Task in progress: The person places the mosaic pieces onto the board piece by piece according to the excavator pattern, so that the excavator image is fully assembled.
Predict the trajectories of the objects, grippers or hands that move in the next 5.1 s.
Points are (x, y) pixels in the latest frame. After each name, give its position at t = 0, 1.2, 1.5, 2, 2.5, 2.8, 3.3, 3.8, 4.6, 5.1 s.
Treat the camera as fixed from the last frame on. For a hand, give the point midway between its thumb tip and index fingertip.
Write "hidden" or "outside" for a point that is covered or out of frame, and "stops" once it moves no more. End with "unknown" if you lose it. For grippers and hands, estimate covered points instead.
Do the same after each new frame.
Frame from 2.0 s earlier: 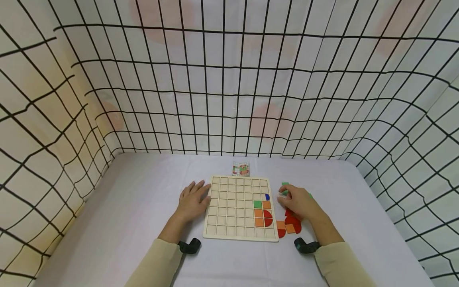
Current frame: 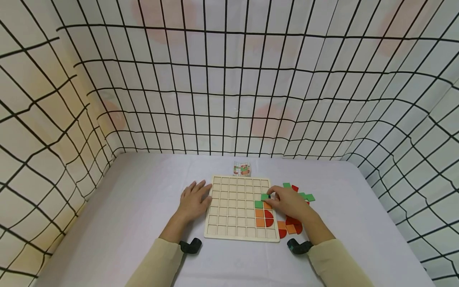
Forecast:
right hand: (269, 198) (262, 196) (262, 196) (264, 196) (283, 191) (294, 189) stops

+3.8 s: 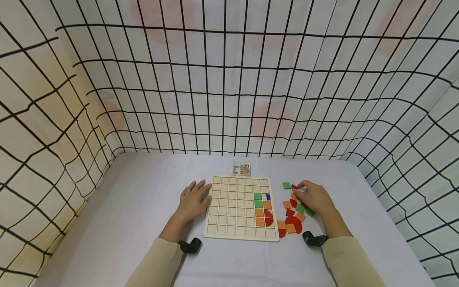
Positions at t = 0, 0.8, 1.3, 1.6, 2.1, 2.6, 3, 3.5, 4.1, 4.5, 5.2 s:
red quarter-circle tile: (295, 187) (292, 187) (294, 188) (295, 188) (293, 190) (295, 190) (292, 189) (268, 191) (258, 191) (256, 189) (257, 187)
right hand: (298, 190) (295, 188) (297, 189) (296, 189) (294, 190) (295, 191) (291, 189) (267, 192) (261, 192) stops

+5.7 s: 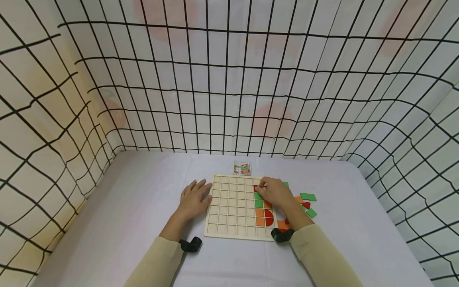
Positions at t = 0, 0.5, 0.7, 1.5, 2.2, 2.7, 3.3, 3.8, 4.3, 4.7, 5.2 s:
orange square tile: (287, 205) (287, 205) (287, 205) (287, 205) (287, 205) (287, 205) (286, 203) (283, 202) (274, 195) (261, 193) (252, 190)
right hand: (260, 189) (259, 189) (260, 189) (265, 186) (289, 191) (292, 205) (290, 205) (287, 205) (277, 197) (265, 194) (255, 191)

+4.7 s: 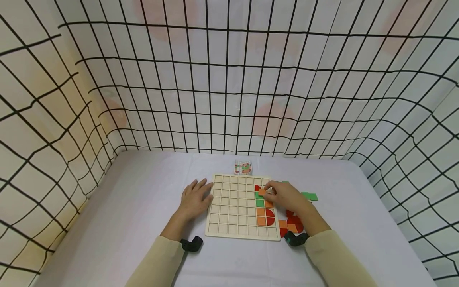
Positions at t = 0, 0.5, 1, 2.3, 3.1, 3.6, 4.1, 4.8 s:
orange square tile: (263, 192) (253, 190) stops
red quarter-circle tile: (295, 203) (295, 203) (295, 203) (295, 203) (296, 203) (291, 202) (290, 203) (283, 200)
right hand: (266, 193) (256, 190) (254, 187) (280, 183) (296, 205) (292, 204) (294, 205) (287, 202)

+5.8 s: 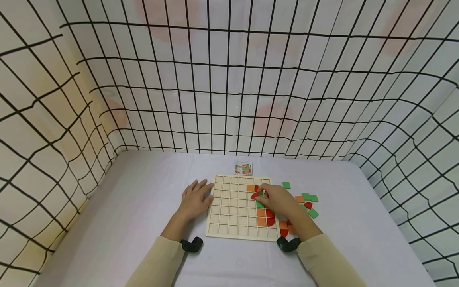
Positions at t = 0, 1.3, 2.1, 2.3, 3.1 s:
right hand: (260, 197) (255, 195) (279, 189) (287, 188) (293, 187)

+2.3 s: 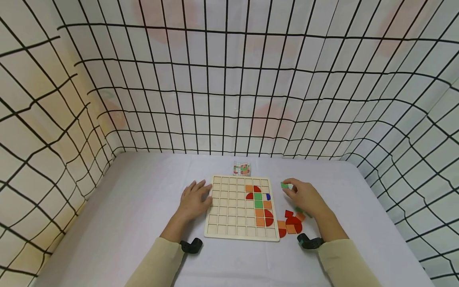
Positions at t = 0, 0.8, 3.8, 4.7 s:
green square tile: (285, 186) (285, 186) (253, 204) (250, 204)
right hand: (285, 187) (291, 187) (258, 205) (256, 204)

